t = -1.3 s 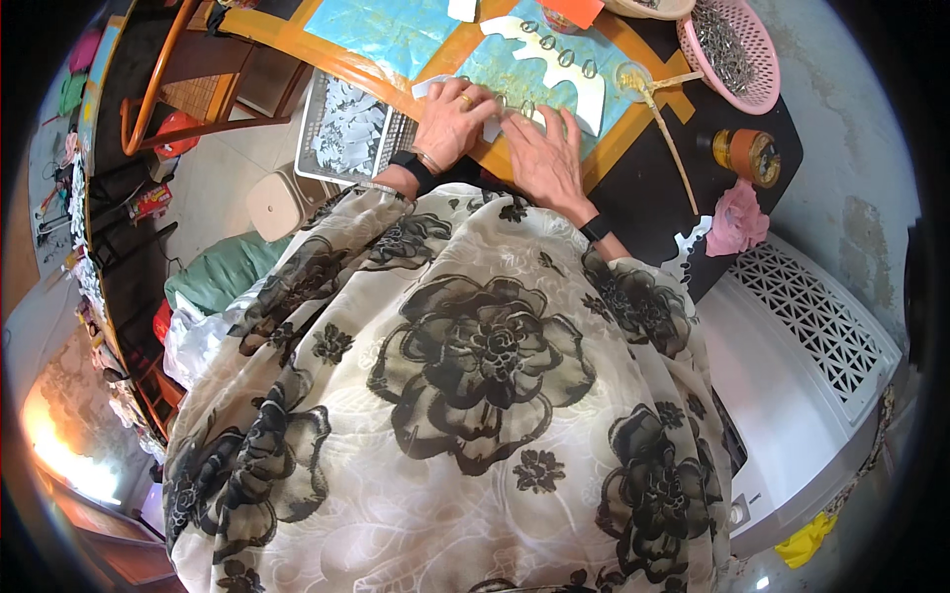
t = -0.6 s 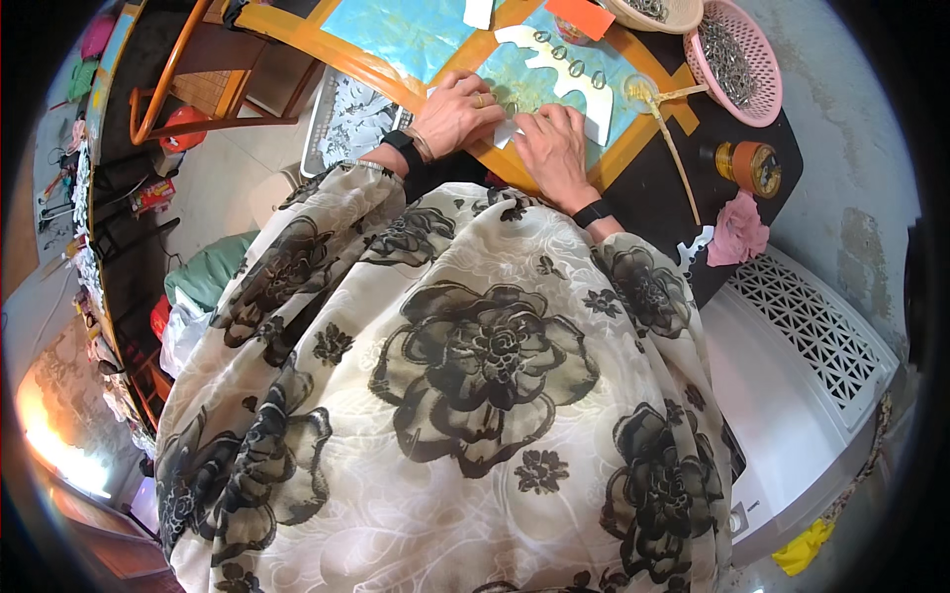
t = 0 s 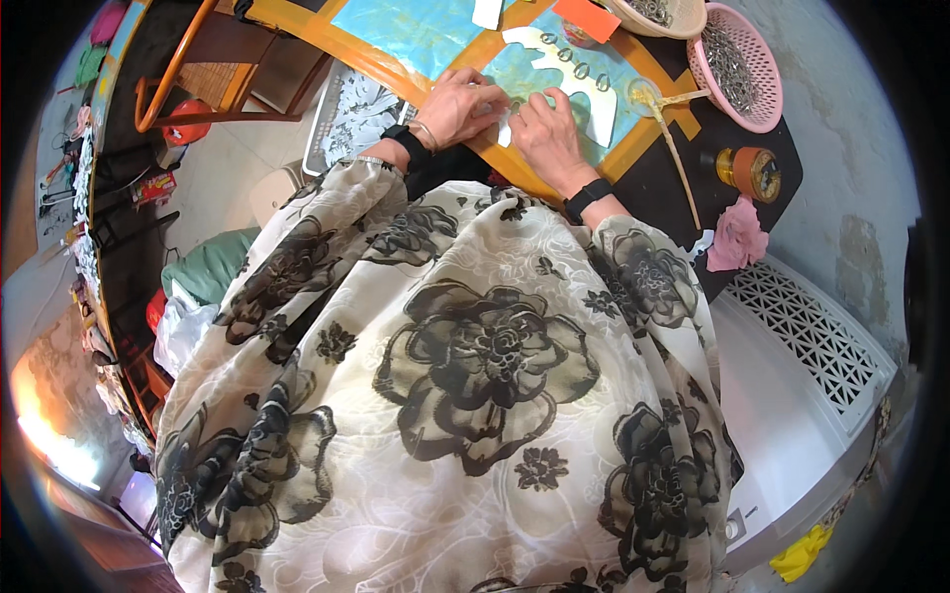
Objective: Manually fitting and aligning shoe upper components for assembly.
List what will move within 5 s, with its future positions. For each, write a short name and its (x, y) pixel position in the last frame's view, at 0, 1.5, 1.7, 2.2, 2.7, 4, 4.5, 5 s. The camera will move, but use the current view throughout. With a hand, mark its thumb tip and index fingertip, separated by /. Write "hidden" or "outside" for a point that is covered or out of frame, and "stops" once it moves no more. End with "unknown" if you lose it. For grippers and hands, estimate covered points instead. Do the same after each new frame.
white scalloped shoe upper piece with metal rings: (503, 122) (507, 132) (507, 138) (505, 141) (499, 121) (498, 103) (497, 103) (494, 94)
left hand: (499, 119)/(502, 105) (492, 157)/(505, 132) (492, 164)/(508, 135) (487, 167)/(510, 143) (485, 108)/(478, 72) (501, 87)/(490, 88) (517, 124)/(513, 98) (521, 115)/(503, 94)
right hand: (520, 126)/(522, 127) (525, 162)/(522, 136) (527, 166)/(523, 137) (523, 167)/(518, 140) (519, 153)/(522, 137) (523, 111)/(516, 116) (527, 108)/(523, 113) (525, 103)/(521, 111)

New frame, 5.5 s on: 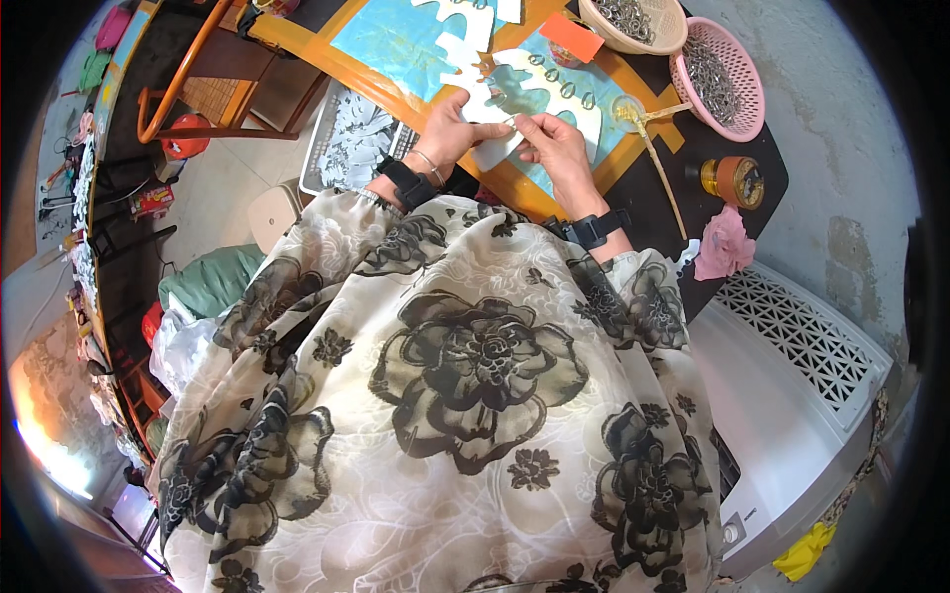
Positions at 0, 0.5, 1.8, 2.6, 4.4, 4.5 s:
white scalloped shoe upper piece with metal rings: (484, 111) (486, 113) (478, 121) (498, 134) (505, 145) (505, 145)
left hand: (509, 126)/(495, 99) (511, 128)/(501, 101) (490, 130)/(484, 111) (498, 134)/(520, 107) (500, 141)/(505, 136) (500, 142)/(506, 137)
right hand: (515, 116)/(514, 132) (514, 122)/(514, 128) (500, 134)/(501, 124) (514, 133)/(516, 132) (524, 146)/(523, 141) (525, 146)/(525, 141)

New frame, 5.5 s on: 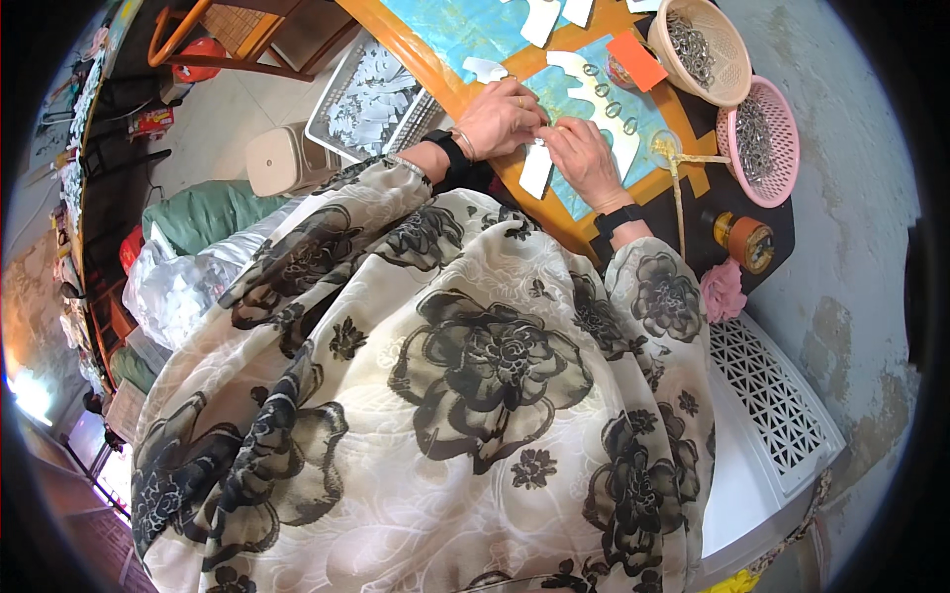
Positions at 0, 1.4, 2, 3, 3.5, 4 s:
left hand: (527, 139)/(535, 131) (530, 134)/(539, 129) (528, 131)/(536, 130) (511, 121)/(531, 127) (524, 127)/(518, 119) (520, 124)/(517, 116)
right hand: (555, 146)/(543, 132) (554, 169)/(548, 147) (552, 164)/(546, 149) (535, 167)/(535, 138) stops

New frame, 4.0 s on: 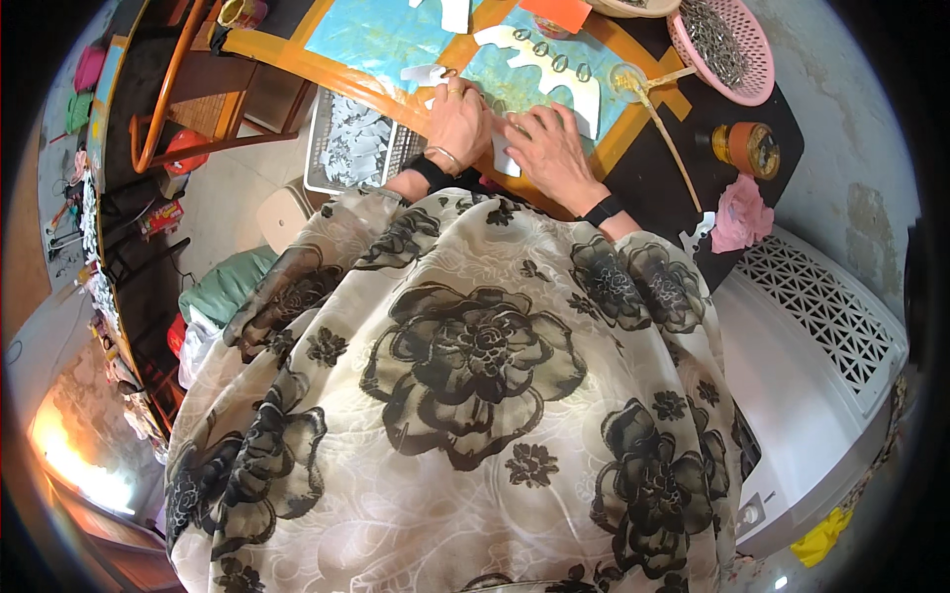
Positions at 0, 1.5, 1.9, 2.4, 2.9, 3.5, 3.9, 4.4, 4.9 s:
white scalloped shoe upper piece with metal rings: (496, 130) (481, 109) (486, 115) (490, 120) (493, 123) (492, 116) (488, 114) (494, 123) (498, 118)
left hand: (485, 113)/(479, 106) (472, 146)/(496, 124) (482, 133)/(496, 113) (498, 128)/(499, 119) (487, 122)/(493, 117) (483, 144)/(495, 126) (477, 154)/(499, 126) (488, 149)/(500, 126) (496, 128)/(499, 117)
right hand: (511, 151)/(507, 128) (516, 136)/(507, 123) (511, 129)/(515, 125) (511, 122)/(516, 121) (512, 129)/(512, 125) (519, 143)/(514, 128) (525, 148)/(516, 131) (523, 147)/(515, 129) (516, 128)/(522, 107)

